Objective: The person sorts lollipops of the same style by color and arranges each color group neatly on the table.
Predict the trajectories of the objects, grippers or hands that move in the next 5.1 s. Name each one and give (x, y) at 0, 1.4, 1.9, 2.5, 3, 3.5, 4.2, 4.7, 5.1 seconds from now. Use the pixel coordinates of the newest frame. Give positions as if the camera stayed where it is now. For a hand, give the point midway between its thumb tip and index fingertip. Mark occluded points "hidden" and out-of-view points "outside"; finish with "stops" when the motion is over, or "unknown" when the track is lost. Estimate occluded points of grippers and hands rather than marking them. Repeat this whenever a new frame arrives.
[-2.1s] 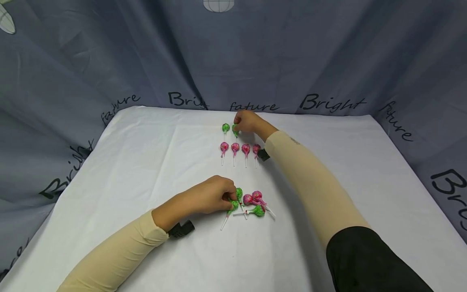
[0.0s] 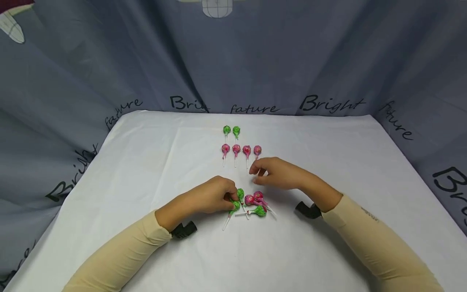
green lollipop: (235, 207) (232, 204) (233, 204) (234, 173) (248, 135) (248, 125) (247, 131) stops
left hand: (240, 207) (238, 205) (238, 206) (241, 173) (254, 135) (254, 123) (254, 129) stops
right hand: (258, 177) (266, 199) stops

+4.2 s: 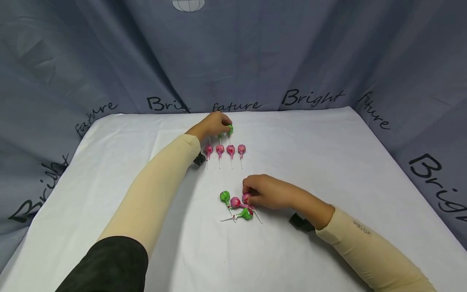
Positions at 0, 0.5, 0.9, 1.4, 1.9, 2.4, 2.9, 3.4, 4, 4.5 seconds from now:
pink lollipop: (247, 199) (247, 199) (247, 198) (247, 199) (247, 199) (247, 199) (246, 199) (246, 199) (249, 191) (252, 160)
left hand: (237, 127) (238, 128) (237, 128) (226, 124) (219, 129) (220, 126) (230, 167) (234, 198) stops
right hand: (253, 200) (253, 201) (253, 201) (253, 201) (253, 201) (253, 201) (252, 200) (252, 200) (255, 192) (259, 161)

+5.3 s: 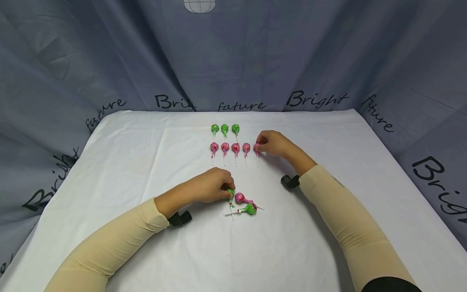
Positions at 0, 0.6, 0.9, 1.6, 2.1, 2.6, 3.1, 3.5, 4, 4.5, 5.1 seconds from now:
pink lollipop: (240, 198) (240, 198) (240, 198) (240, 198) (240, 198) (240, 198) (240, 198) (242, 198) (245, 196) (247, 194) (249, 194)
right hand: (263, 147) (262, 147) (261, 147) (262, 149) (262, 179) (250, 197) (246, 200) (248, 200) (250, 198) stops

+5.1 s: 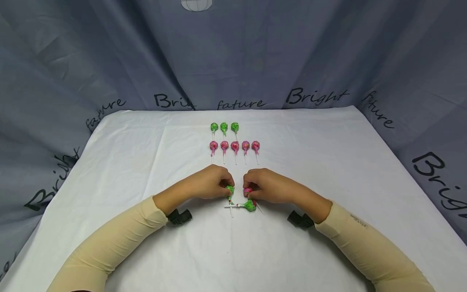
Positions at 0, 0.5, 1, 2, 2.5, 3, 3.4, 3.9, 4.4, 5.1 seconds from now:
green lollipop: (230, 191) (235, 150) (246, 123) (247, 127) stops
left hand: (237, 192) (242, 151) (254, 123) (254, 125) (254, 126) (254, 125) (254, 123) (245, 159) (252, 206) (255, 211)

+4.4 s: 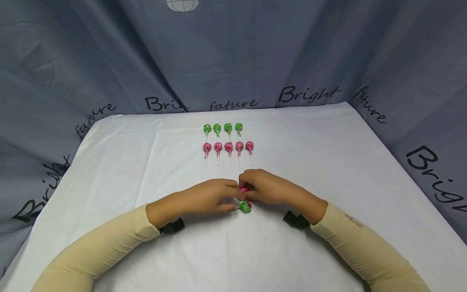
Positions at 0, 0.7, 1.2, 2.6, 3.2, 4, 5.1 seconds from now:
green lollipop: (245, 207) (245, 209) (245, 213) (242, 211) (242, 212) (242, 212) (245, 179)
pink lollipop: (244, 191) (245, 190) (246, 190) (260, 151) (260, 146) stops
left hand: (245, 207) (249, 212) (249, 213) (247, 213) (247, 213) (246, 213) (250, 179)
right hand: (248, 195) (249, 195) (248, 195) (266, 151) (265, 144) stops

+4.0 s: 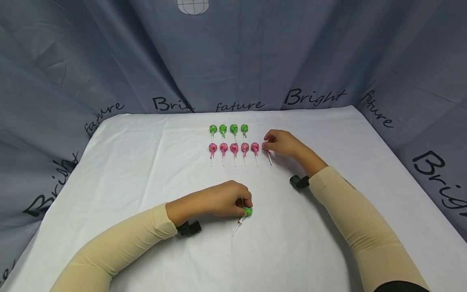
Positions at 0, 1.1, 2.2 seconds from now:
green lollipop: (247, 213) (251, 180) (255, 123)
left hand: (252, 213) (256, 180) (262, 122)
right hand: (270, 143) (271, 145) (286, 159)

